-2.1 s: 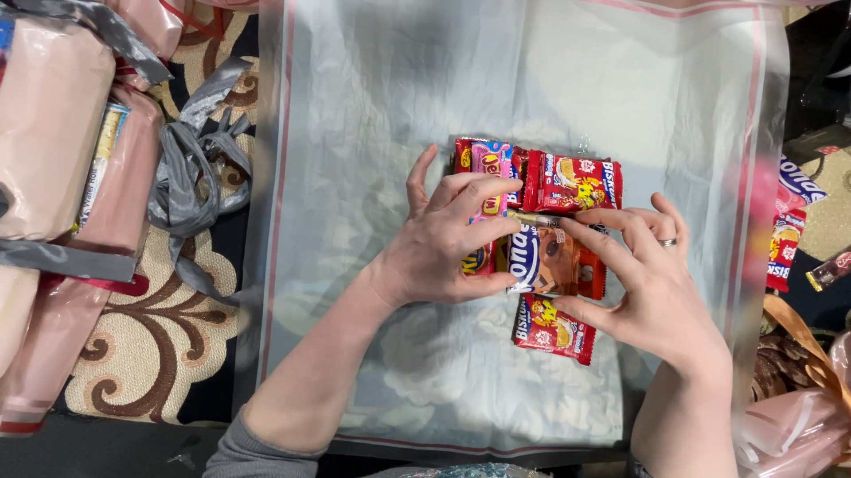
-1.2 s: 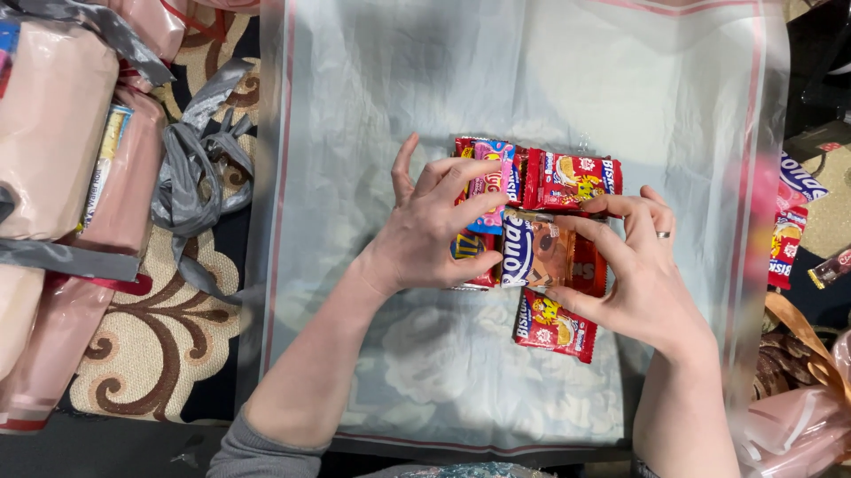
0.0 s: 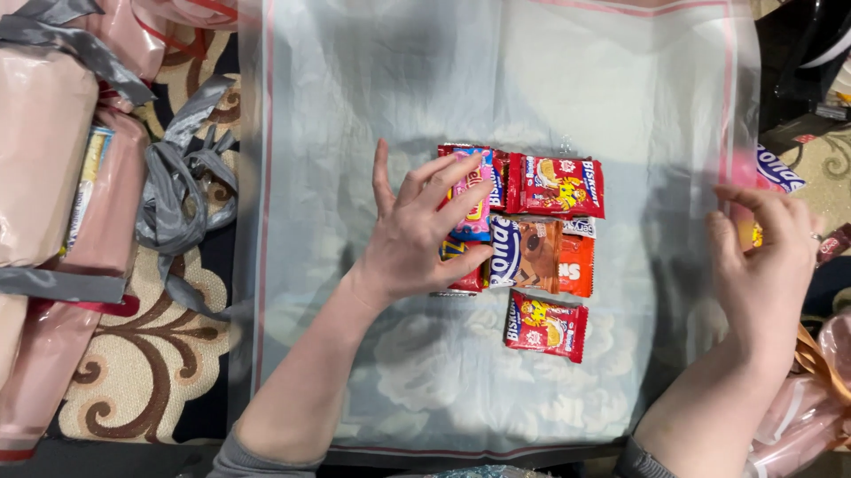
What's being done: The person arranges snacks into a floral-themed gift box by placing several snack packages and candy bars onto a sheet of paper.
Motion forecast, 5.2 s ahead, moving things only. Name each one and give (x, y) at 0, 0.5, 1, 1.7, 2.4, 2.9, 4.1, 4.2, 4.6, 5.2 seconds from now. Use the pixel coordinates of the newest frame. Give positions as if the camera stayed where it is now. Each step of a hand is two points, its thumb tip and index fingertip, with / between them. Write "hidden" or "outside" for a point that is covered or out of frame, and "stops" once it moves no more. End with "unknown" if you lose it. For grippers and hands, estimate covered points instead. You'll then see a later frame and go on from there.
small dark brown chocolate bar: (835, 244) (839, 236) (818, 213) (618, 256) (607, 271) (587, 261) (496, 261) (453, 226) (409, 181) (417, 187)
left hand: (491, 239)/(487, 181) (454, 189)/(465, 177) (445, 184)/(459, 175) (446, 190)/(460, 182) (458, 198)/(470, 193) (458, 201)/(471, 196) (504, 242)/(500, 244) (464, 206)/(461, 197) (400, 159)/(396, 154) (399, 158)/(399, 159)
right hand: (720, 214)/(719, 194) (823, 256)/(825, 248) (801, 238)/(818, 228) (639, 279)/(635, 262) (623, 288)/(611, 282) (603, 280)/(592, 271) (578, 277)/(574, 260) (623, 237)/(617, 228) (655, 212)/(656, 203) (725, 213)/(715, 197)

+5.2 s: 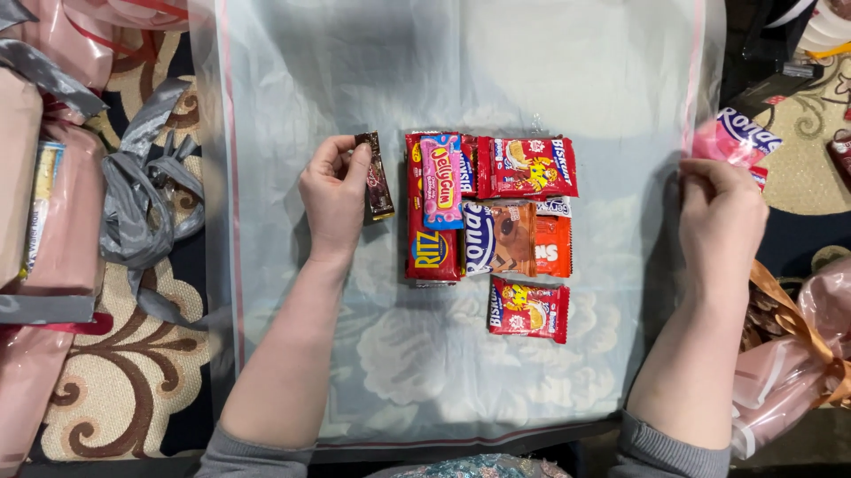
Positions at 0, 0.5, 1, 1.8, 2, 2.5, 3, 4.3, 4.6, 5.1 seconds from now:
small dark brown chocolate bar: (375, 177) (376, 180) (369, 185) (363, 183) (364, 186) (362, 188) (363, 187) (364, 187) stops
small red Kis candy: hidden hidden hidden hidden (707, 173) (531, 250) stops
pink Ronde snack packet: (734, 142) (758, 152) (773, 159) stops
right hand: (699, 180)/(688, 164) (746, 187)/(767, 146) (830, 210)/(844, 201) (815, 185)/(822, 205) (720, 189)/(736, 160) (550, 273)/(537, 273) (539, 263)/(542, 233) unknown

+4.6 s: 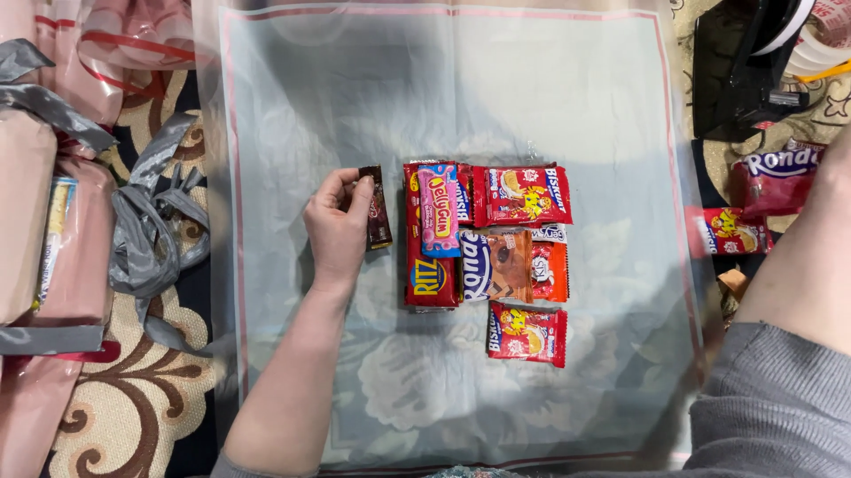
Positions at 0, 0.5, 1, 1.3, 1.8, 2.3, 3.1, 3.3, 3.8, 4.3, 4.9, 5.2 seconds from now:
small red Kis candy: hidden (682, 161) (616, 209) (612, 216) (623, 195) (602, 206) (602, 204) (601, 204) (560, 261) stops
right hand: (814, 113)/(833, 110) (695, 154)/(699, 151) (622, 211)/(626, 209) (613, 216)/(616, 200) (630, 192)/(630, 170) (695, 180)/(692, 161) (596, 236)/(610, 188) (599, 226)/(611, 192) (569, 286)/(555, 245) (574, 287)/(572, 249) (572, 285)/(570, 244) (550, 282)/(550, 244)

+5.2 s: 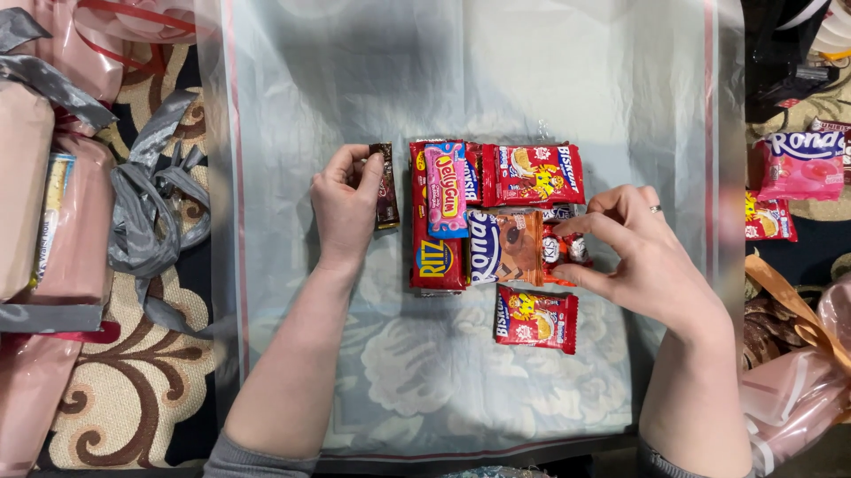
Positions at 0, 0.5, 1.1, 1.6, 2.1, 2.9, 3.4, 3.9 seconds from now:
small red Kis candy: (576, 248) (578, 248) (578, 249) (581, 243) (563, 252) stops
red Biskuat biscuit packet: (766, 218) (766, 218) (766, 218) (766, 218) (766, 218) (766, 218) (777, 203) (835, 211)
right hand: (559, 270)/(560, 231) (562, 269)/(562, 230) (585, 274)/(585, 232) (585, 266)/(587, 229) (563, 272)/(566, 226) (620, 199)/(618, 191) (738, 202)/(813, 202) outside

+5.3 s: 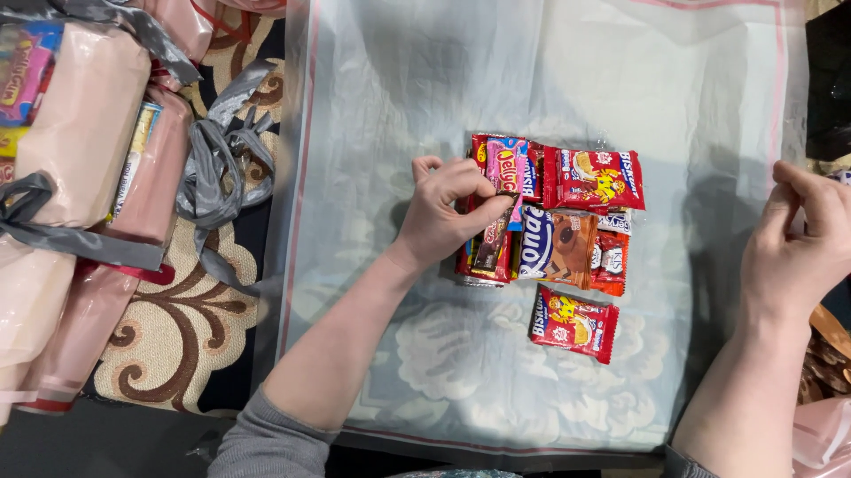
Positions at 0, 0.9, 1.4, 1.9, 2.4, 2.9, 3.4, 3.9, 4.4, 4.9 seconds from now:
pink and blue JellyGum packet: (507, 177) (500, 188) (500, 205) (499, 205) (498, 205) (502, 197) (499, 200) stops
small dark brown chocolate bar: (493, 236) hidden hidden hidden hidden (415, 204) stops
red Biskuat biscuit packet: (594, 179) (594, 179) (594, 179) (577, 204) (578, 205) (576, 201) (575, 203) (572, 207) stops
left hand: (506, 199)/(477, 216) (490, 187)/(486, 148) (501, 229)/(498, 168) (499, 236)/(496, 175) (500, 237)/(495, 174) (513, 269)/(532, 212) (510, 272)/(529, 216) (500, 266)/(518, 207) (499, 267)/(518, 206) (495, 261)/(507, 192)
right hand: (796, 179)/(782, 165) (633, 280)/(637, 275) (599, 243)/(630, 170) (591, 247)/(616, 185) (592, 243)/(617, 184) (603, 241)/(607, 203) (604, 242)/(617, 189) (590, 249)/(608, 192) (591, 247)/(604, 193) (596, 242)/(613, 192)

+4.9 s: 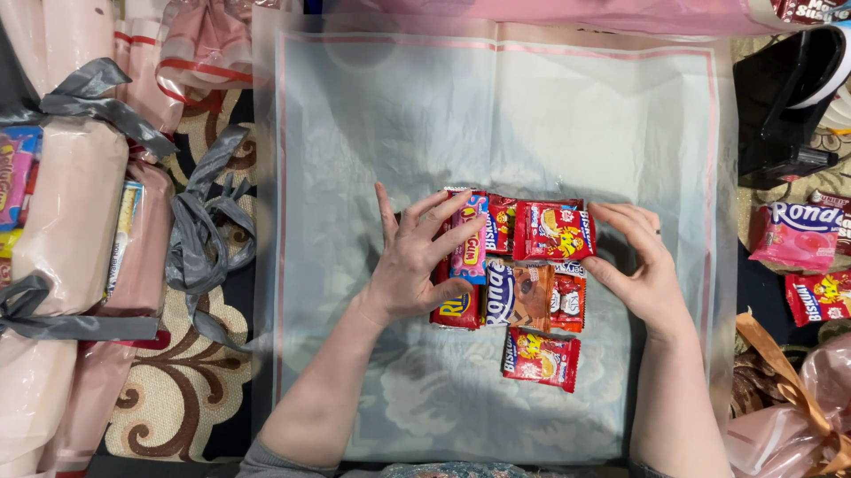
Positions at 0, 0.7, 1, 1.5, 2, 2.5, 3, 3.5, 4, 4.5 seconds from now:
pink and blue JellyGum packet: (469, 238) (467, 238) (467, 238) (452, 237) (452, 237) (452, 237) (452, 237) (452, 237) (452, 232) (459, 234)
small dark brown chocolate bar: (391, 238) (391, 238) (391, 238) (391, 238) (392, 258) (408, 280) (454, 278) (466, 307) (452, 342) (459, 337)
red Biskuat biscuit packet: (553, 231) (542, 227) (542, 229) (529, 228) stops
left hand: (477, 296)/(486, 220) (490, 299)/(504, 233) (490, 300)/(505, 231) (407, 236)/(416, 206) (388, 231)/(384, 232) (412, 249)/(419, 243) (431, 257)/(428, 250) (455, 280)/(452, 271) (454, 272)/(458, 225) (472, 282)/(476, 187)
right hand: (581, 261)/(595, 209) (570, 258)/(588, 203) (570, 261)/(592, 198) (610, 227)/(619, 197) (607, 228)/(610, 204) (616, 226)/(617, 207) (630, 218)/(628, 211) (490, 354)/(482, 340) (481, 377)/(478, 369) (489, 366)/(489, 357)

